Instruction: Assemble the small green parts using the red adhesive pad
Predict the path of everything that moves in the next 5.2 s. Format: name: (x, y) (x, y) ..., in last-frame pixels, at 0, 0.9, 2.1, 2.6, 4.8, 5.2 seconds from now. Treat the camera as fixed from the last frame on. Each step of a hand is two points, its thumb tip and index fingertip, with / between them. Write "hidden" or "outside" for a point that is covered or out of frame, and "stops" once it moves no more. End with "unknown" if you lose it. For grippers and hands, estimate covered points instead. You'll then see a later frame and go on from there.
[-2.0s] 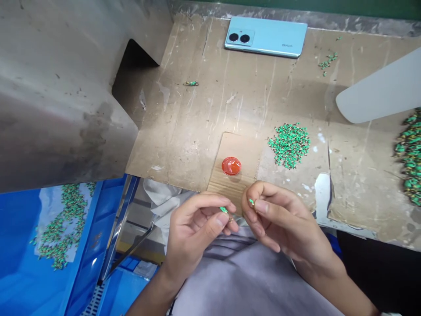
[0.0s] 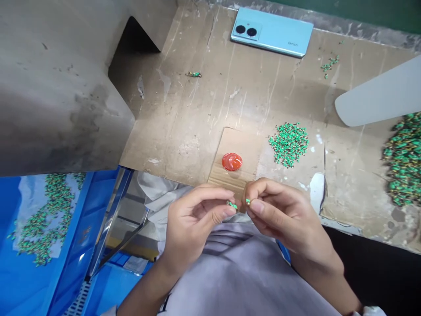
small green and brown figure body: (232, 205) (238, 214) (237, 220) (239, 226) (234, 227) (234, 226)
tiny green plastic part: (248, 202) (242, 216) (240, 221) (242, 229) (238, 223) (238, 224)
left hand: (238, 206)/(235, 200) (251, 219)/(244, 212) (250, 230)/(241, 219) (252, 237)/(244, 225) (244, 234)/(240, 228) (245, 227)/(234, 231)
right hand: (247, 197)/(249, 210) (237, 217)/(246, 222) (237, 216)/(239, 226) (238, 223)/(245, 234) unknown

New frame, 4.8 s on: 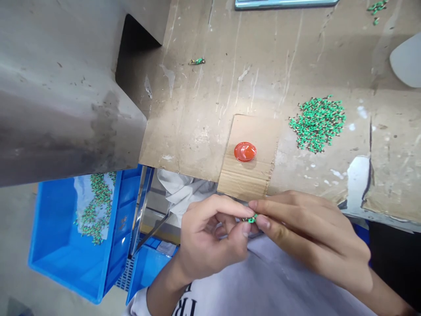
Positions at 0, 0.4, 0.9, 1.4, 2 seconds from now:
left hand: (260, 227)/(255, 222) (260, 220)/(248, 225) (255, 223)/(261, 224) (246, 216)/(245, 221) (272, 241)/(234, 231)

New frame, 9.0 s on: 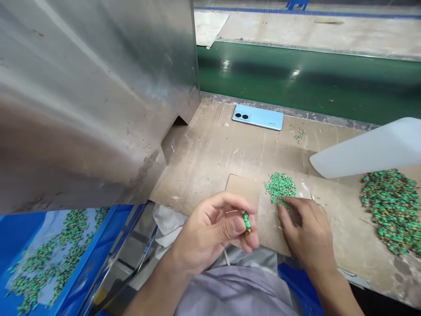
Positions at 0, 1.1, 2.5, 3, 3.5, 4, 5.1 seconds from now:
small green and brown figure body: (247, 222) (244, 229) (242, 238) (238, 236) (230, 220) (223, 215) (231, 226)
tiny green plastic part: hidden (273, 219) (254, 241) (248, 238) (256, 207) (247, 206) (255, 217)
left hand: (249, 220)/(251, 214) (249, 233)/(254, 228) (256, 242)/(254, 248) (249, 239)/(249, 241) (237, 225)/(241, 219) (224, 221)/(229, 214) (234, 230)/(236, 226)
right hand: (280, 206)/(280, 203) (274, 220)/(272, 214) (257, 241)/(257, 246) (250, 237)/(252, 250) (255, 211)/(254, 216) (248, 209)/(248, 212) (254, 220)/(252, 221)

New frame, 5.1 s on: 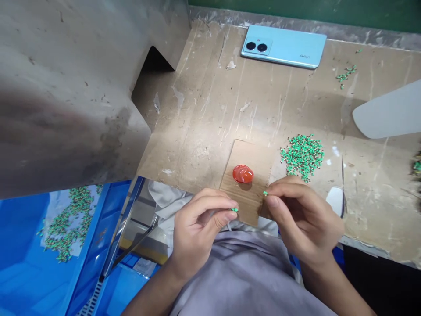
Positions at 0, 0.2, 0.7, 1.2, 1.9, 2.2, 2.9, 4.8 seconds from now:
small green and brown figure body: (234, 210) (239, 221) (246, 230) (246, 230) (242, 229) (239, 228) (243, 246) (241, 246)
tiny green plastic part: (265, 193) (250, 216) (250, 228) (250, 231) (245, 229) (243, 227) (247, 245) (246, 244)
left hand: (238, 210)/(240, 207) (249, 224)/(245, 214) (259, 238)/(258, 228) (258, 236)/(254, 227) (245, 233)/(238, 226) (244, 234)/(236, 226) (260, 259)/(248, 234) (247, 251)/(238, 256)
right hand: (263, 197)/(262, 199) (252, 218)/(251, 223) (252, 225)/(250, 236) (253, 226)/(247, 236) (247, 236)/(240, 233) (243, 234)/(242, 238) (249, 246)/(244, 252) unknown

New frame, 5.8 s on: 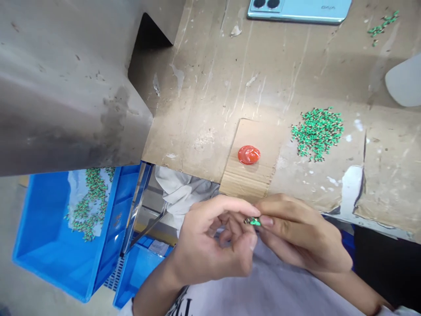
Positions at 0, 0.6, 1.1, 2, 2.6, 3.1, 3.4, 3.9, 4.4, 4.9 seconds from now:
small green and brown figure body: (252, 222) (261, 230) (260, 223) (258, 218) (261, 225) (259, 221) (262, 225) (262, 229) (259, 224) (256, 223)
tiny green plastic part: (257, 223) (263, 229) (263, 223) (261, 219) (264, 223) (262, 221) hidden hidden hidden hidden
left hand: (259, 234)/(262, 224) (280, 242)/(272, 230) (280, 243)/(267, 224) (276, 237)/(260, 217) (273, 232)/(272, 225) (275, 234)/(268, 221) (261, 225)/(268, 226) (262, 227)/(267, 232) (261, 223)/(268, 230) (266, 230)/(262, 229)

